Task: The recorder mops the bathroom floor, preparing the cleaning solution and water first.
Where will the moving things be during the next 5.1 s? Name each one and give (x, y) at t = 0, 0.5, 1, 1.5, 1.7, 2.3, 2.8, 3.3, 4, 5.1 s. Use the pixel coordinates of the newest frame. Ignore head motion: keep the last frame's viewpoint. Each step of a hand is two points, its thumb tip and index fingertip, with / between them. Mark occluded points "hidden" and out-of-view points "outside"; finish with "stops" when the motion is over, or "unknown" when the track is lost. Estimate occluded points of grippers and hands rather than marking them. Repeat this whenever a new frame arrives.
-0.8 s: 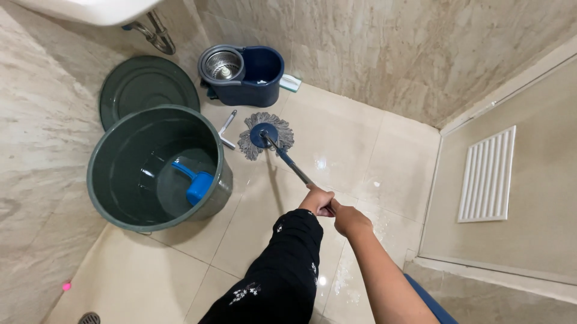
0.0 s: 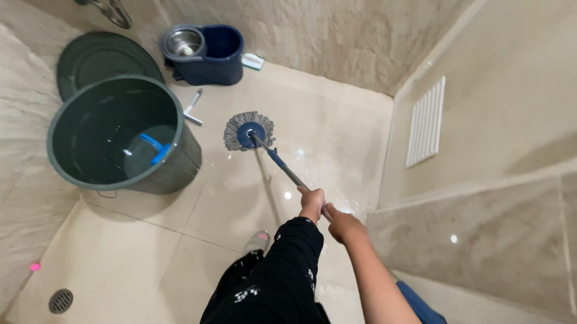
spin mop with blue and grey head: (275, 157) (323, 189) (345, 185) (343, 165) (343, 164) (354, 160) (376, 149) (386, 143) (357, 142) (288, 125)
left hand: (320, 195)/(298, 188) (362, 250)/(334, 229) (362, 255)/(345, 230) (346, 227)/(335, 212) (349, 224)/(339, 212) (360, 212)/(348, 200) (379, 202)/(367, 186) (400, 188)/(400, 192) (375, 188)/(375, 191) (304, 156)/(309, 167)
right hand: (341, 228)/(329, 203) (371, 292)/(374, 264) (361, 289)/(369, 274) (342, 246)/(349, 238) (348, 244)/(353, 236) (356, 253)/(361, 246) (374, 232)/(384, 223) (397, 196)/(403, 185) (382, 205)/(378, 182) (315, 185)/(317, 166)

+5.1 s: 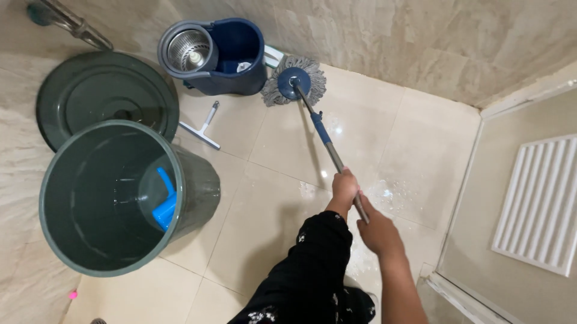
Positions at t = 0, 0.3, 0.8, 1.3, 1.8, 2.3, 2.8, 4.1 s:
spin mop with blue and grey head: (320, 127) (357, 151) (459, 181) (445, 176) (342, 167) (270, 162) (314, 183) (411, 230)
left hand: (344, 166)/(351, 178) (382, 196)/(385, 206) (474, 235)/(471, 245) (465, 223)/(468, 235) (368, 205)/(376, 216) (298, 190)/(308, 199) (339, 216)/(347, 226) (439, 279)/(442, 287)
right hand: (359, 222)/(362, 191) (400, 262)/(405, 231) (484, 310)/(497, 279) (485, 298)/(491, 263) (386, 275)/(384, 237) (308, 244)/(308, 220) (354, 285)/(358, 259) outside

